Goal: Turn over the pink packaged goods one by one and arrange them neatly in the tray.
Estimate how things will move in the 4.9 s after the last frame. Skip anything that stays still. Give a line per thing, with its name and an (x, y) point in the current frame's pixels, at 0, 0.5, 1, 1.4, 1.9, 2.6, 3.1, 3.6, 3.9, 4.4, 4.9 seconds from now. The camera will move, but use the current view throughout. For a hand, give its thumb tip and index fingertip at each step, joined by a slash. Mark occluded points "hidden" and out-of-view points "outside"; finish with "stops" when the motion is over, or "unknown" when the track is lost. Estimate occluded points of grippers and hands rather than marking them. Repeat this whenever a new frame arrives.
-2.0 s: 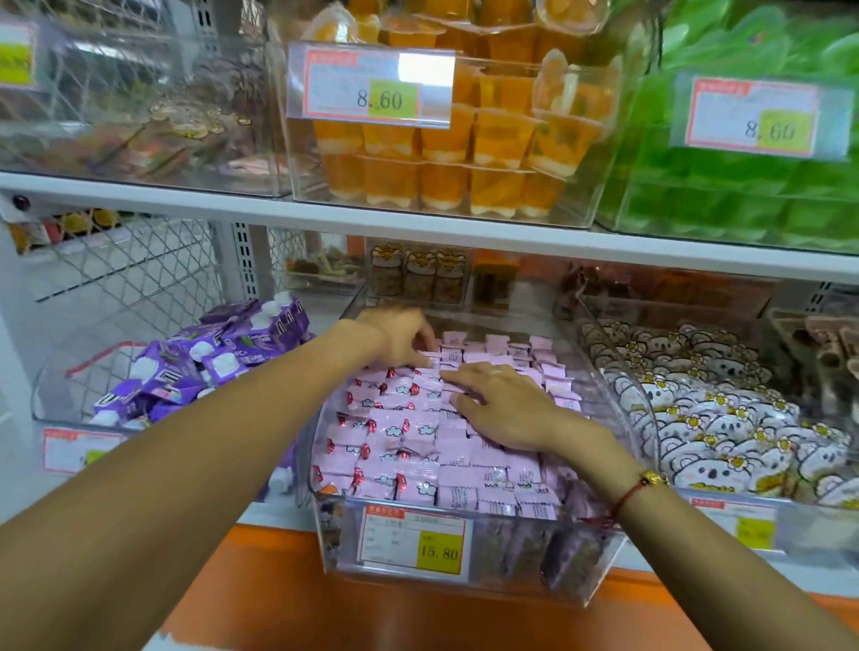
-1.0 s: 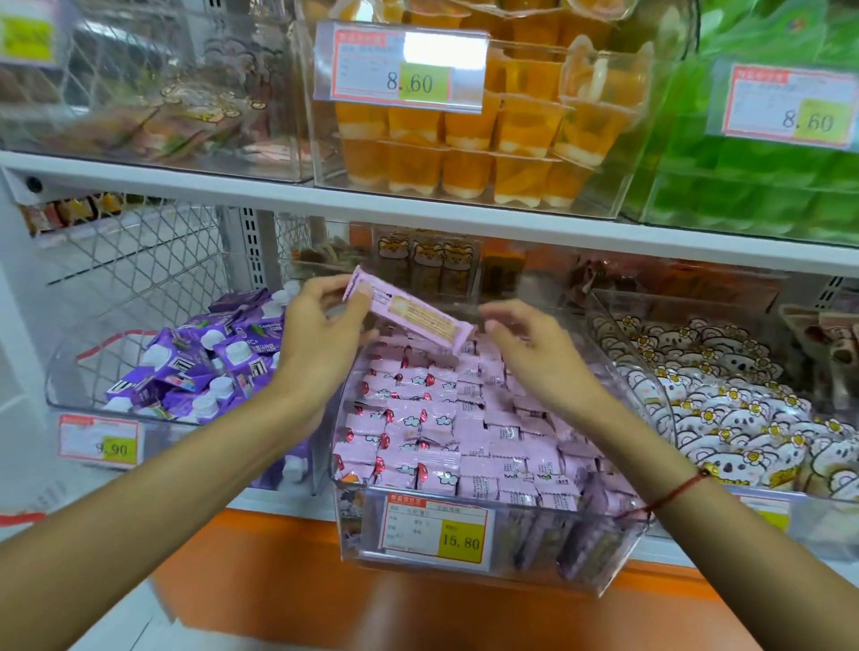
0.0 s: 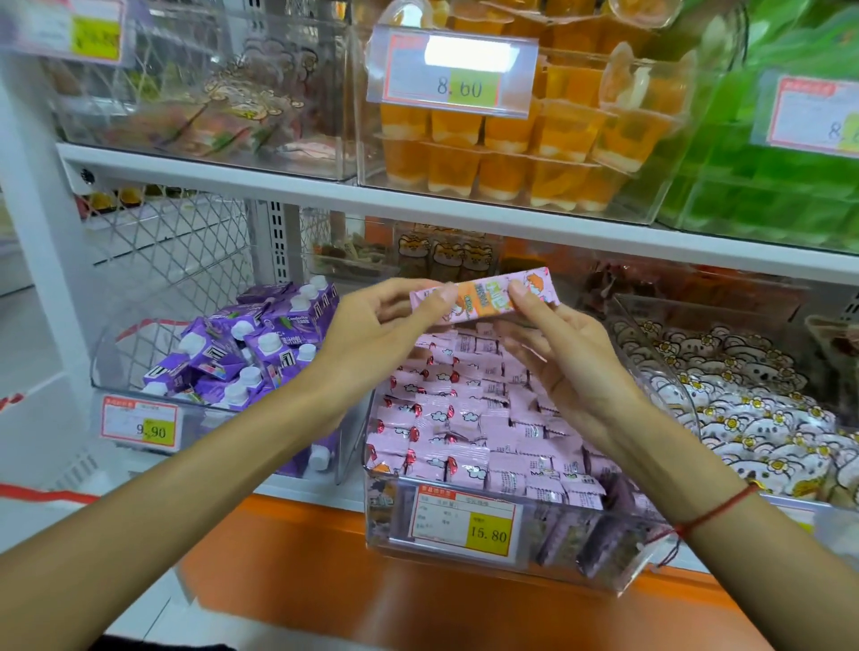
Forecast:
pink wrapped snack bar: (483, 297) (508, 308) (477, 314) (485, 313) (471, 353) hidden hidden hidden hidden hidden hidden
pink wrapped snack bar: hidden hidden hidden hidden hidden hidden hidden (462, 309) (443, 288) (481, 315) (486, 313)
left hand: (447, 288)/(452, 296) (394, 332)/(383, 292) (392, 362)/(397, 339) (393, 363)/(396, 340) (394, 363)/(399, 340) (465, 331)/(466, 325) (472, 337)/(472, 332) (468, 265)/(465, 277) (403, 251)/(414, 249) (409, 271)/(419, 280) (447, 297)/(436, 286)
right hand: (511, 291)/(496, 295) (516, 307)/(544, 290) (474, 313)/(476, 281) (487, 311)/(502, 298) (474, 351)/(471, 359) (490, 355)/(479, 339) (489, 359)/(479, 341) (489, 394)/(480, 363) (497, 372)/(495, 341) (491, 329)/(478, 316) (525, 309)/(508, 302)

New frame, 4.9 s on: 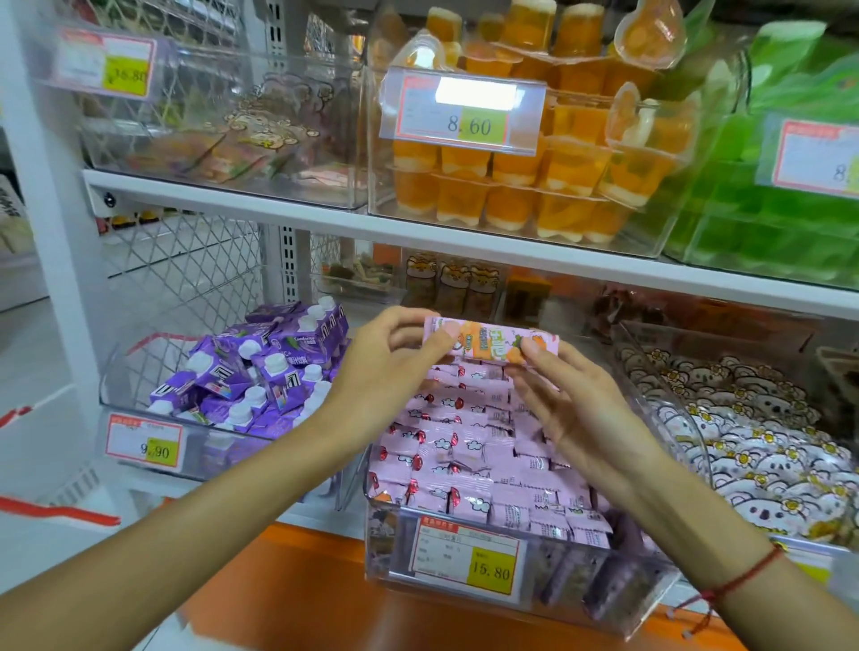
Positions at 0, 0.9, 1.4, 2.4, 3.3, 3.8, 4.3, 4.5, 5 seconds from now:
pink wrapped snack bar: (491, 342) (488, 331) (469, 367) hidden hidden hidden hidden hidden hidden
pink wrapped snack bar: hidden hidden hidden hidden (484, 348) (489, 358) (543, 319) (534, 318) (473, 338)
left hand: (453, 326)/(442, 314) (403, 391)/(402, 365) (407, 394)/(405, 367) (471, 345)/(474, 344) (435, 316)/(453, 319) (471, 341)/(471, 315) (459, 317)/(478, 307) (455, 348)/(473, 346) (428, 311)/(438, 303)
right hand: (531, 340)/(513, 332) (490, 323)/(490, 295) (472, 364)/(465, 355) (516, 407)/(513, 387) (493, 391)/(504, 328) (542, 343)/(498, 367) (543, 322)/(561, 321) (530, 318)/(554, 312) (472, 348)/(471, 319)

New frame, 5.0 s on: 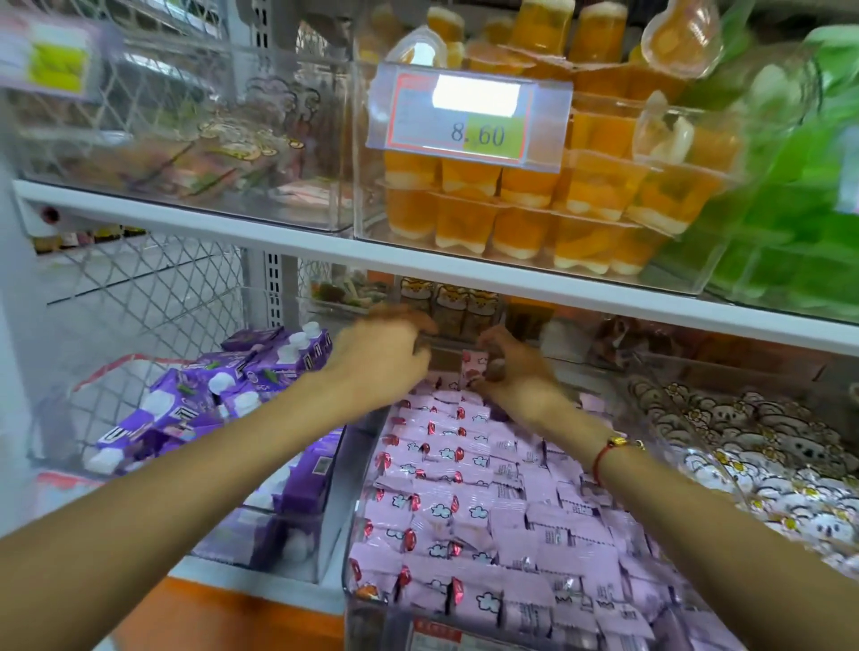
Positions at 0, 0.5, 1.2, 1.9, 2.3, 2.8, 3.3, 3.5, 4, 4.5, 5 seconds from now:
pink wrapped snack bar: (529, 617) (529, 617) (529, 617) (619, 522) (558, 537) (518, 526) (572, 551) (564, 589) (539, 634) stops
pink wrapped snack bar: hidden hidden hidden hidden hidden hidden hidden hidden hidden (519, 559) (567, 466)
left hand: (424, 342)/(436, 332) (398, 475)/(407, 424) (496, 594)/(509, 557) (487, 584)/(522, 515) (514, 588)/(565, 533) (529, 542)/(522, 511) (490, 598)/(508, 550) (481, 598)/(500, 558) (508, 613)/(519, 553) (518, 628)/(538, 577) (466, 546)/(517, 442)
right hand: (473, 382)/(472, 349) (460, 395)/(456, 381) (509, 613)/(501, 551) (709, 437)/(699, 461) (616, 478)/(583, 483) (517, 568)/(502, 466) (566, 542)/(610, 452) (537, 600)/(583, 532) (554, 545)/(532, 546) (500, 536)/(513, 552) (663, 427)/(646, 433)

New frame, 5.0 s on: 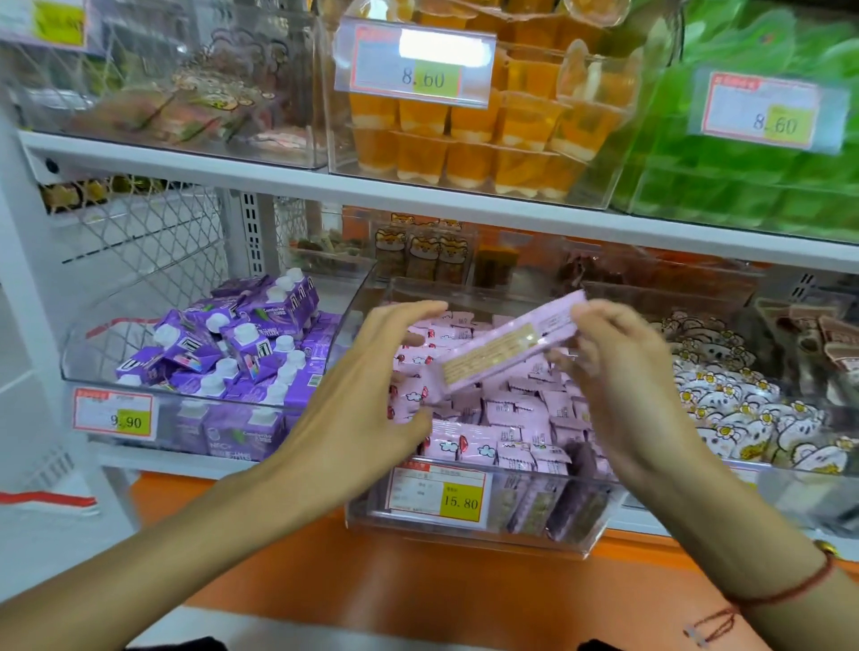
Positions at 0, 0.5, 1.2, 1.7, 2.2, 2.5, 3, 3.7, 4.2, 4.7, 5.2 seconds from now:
pink wrapped snack bar: (505, 346) (464, 359) (484, 337) (491, 368) (478, 402) (468, 419) hidden hidden hidden hidden hidden
pink wrapped snack bar: hidden hidden hidden hidden hidden hidden (471, 406) (527, 311) (469, 340) (487, 340) (465, 359)
left hand: (430, 404)/(460, 316) (441, 345)/(454, 353) (457, 366)/(420, 320) (458, 438)/(475, 426) (452, 432)/(467, 408) (460, 437)/(467, 402) (480, 408)/(462, 374) (480, 369)/(463, 305) (454, 352)/(452, 341) (458, 356)/(447, 321) (469, 353)/(477, 315)
right hand: (573, 310)/(559, 314) (493, 356)/(511, 293) (487, 374)/(488, 347) (475, 378)/(504, 317) (471, 411)/(472, 394) (475, 420)/(459, 419) (466, 394)/(472, 399) (580, 273)/(580, 282) (539, 304)/(522, 296) (508, 338)/(504, 329) (492, 411)/(490, 391)

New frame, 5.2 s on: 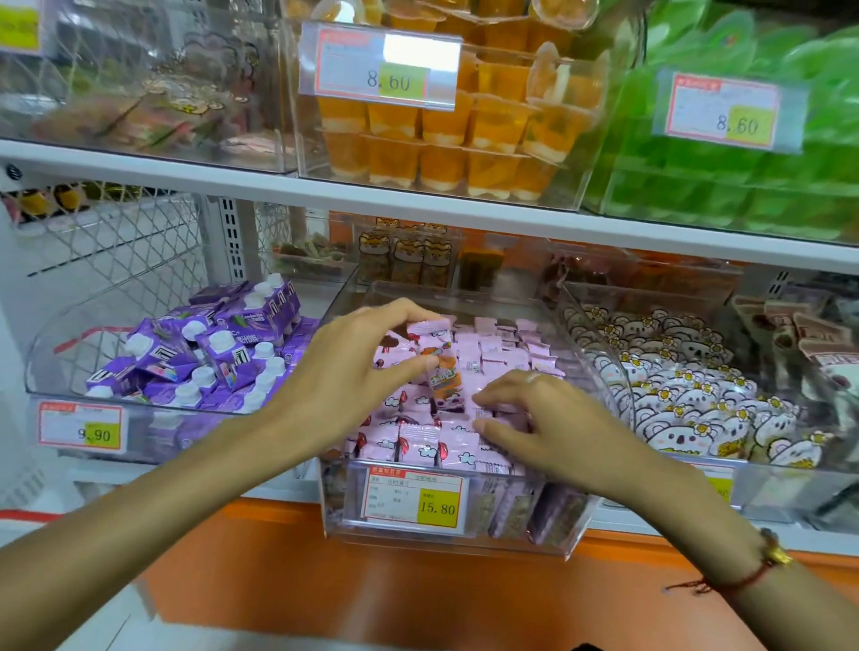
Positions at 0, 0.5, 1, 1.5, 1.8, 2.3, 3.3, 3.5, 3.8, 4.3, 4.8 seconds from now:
pink wrapped snack bar: (439, 364) (458, 410) hidden hidden hidden hidden hidden hidden hidden hidden hidden
pink wrapped snack bar: hidden hidden (451, 396) (450, 358) (498, 313) (467, 348) (505, 317) (476, 335) (460, 351) (445, 394) hidden
left hand: (442, 358)/(450, 318) (455, 396)/(434, 408) (453, 413)/(454, 381) (443, 409)/(450, 385) (410, 358)/(437, 337) (435, 372)/(444, 333) (430, 389)/(431, 342) (431, 401)/(441, 373) (429, 398)/(436, 375) (429, 393)/(437, 379) (452, 369)/(450, 358)
right hand: (469, 415)/(469, 394) (467, 415)/(464, 389) (439, 382)/(445, 380) (458, 322)/(459, 334) (554, 273)/(545, 287) (522, 321)/(509, 339) (502, 312)/(523, 294) (478, 326)/(503, 289) (452, 346)/(465, 314) (452, 381)/(437, 382) (457, 407)/(447, 378)

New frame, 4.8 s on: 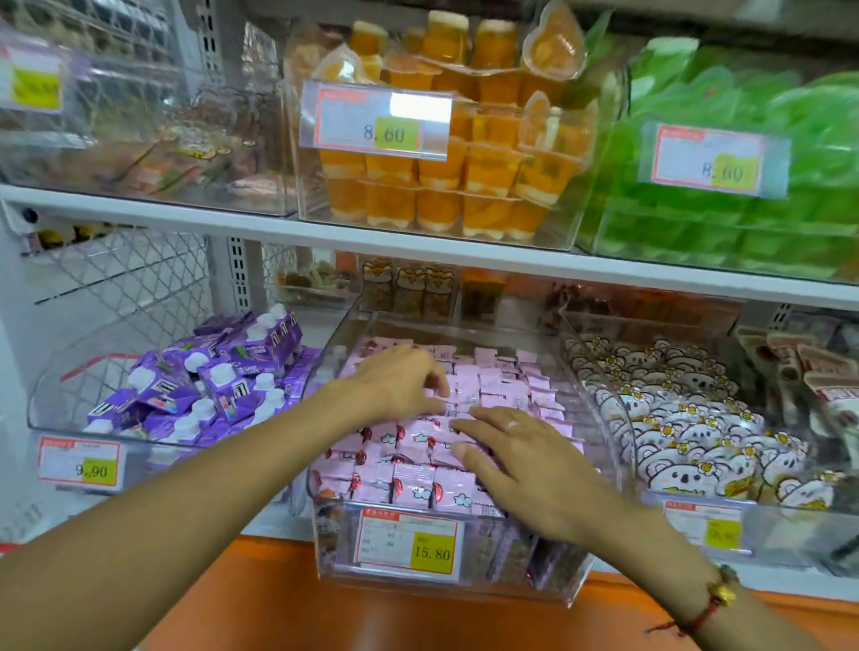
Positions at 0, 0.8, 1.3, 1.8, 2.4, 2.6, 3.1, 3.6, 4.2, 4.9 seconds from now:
pink wrapped snack bar: hidden (447, 398) (409, 372) (458, 354) (468, 357) (514, 352) (460, 379) (444, 405) hidden hidden
left hand: (451, 402)/(449, 391) (455, 379)/(452, 379) (366, 324)/(374, 320) (421, 355)/(410, 299) (430, 363)/(407, 340) (448, 403)/(448, 376) (436, 423)/(440, 408) (426, 418)/(434, 401) (452, 393)/(451, 381) (454, 390)/(450, 379)
right hand: (454, 444)/(445, 412) (455, 445)/(446, 416) (486, 375)/(473, 381) (461, 369)/(453, 368) (497, 347)/(495, 326) (539, 344)/(562, 333) (467, 376)/(475, 362) (452, 405)/(442, 386) (453, 420)/(443, 397) (454, 423)/(441, 400)

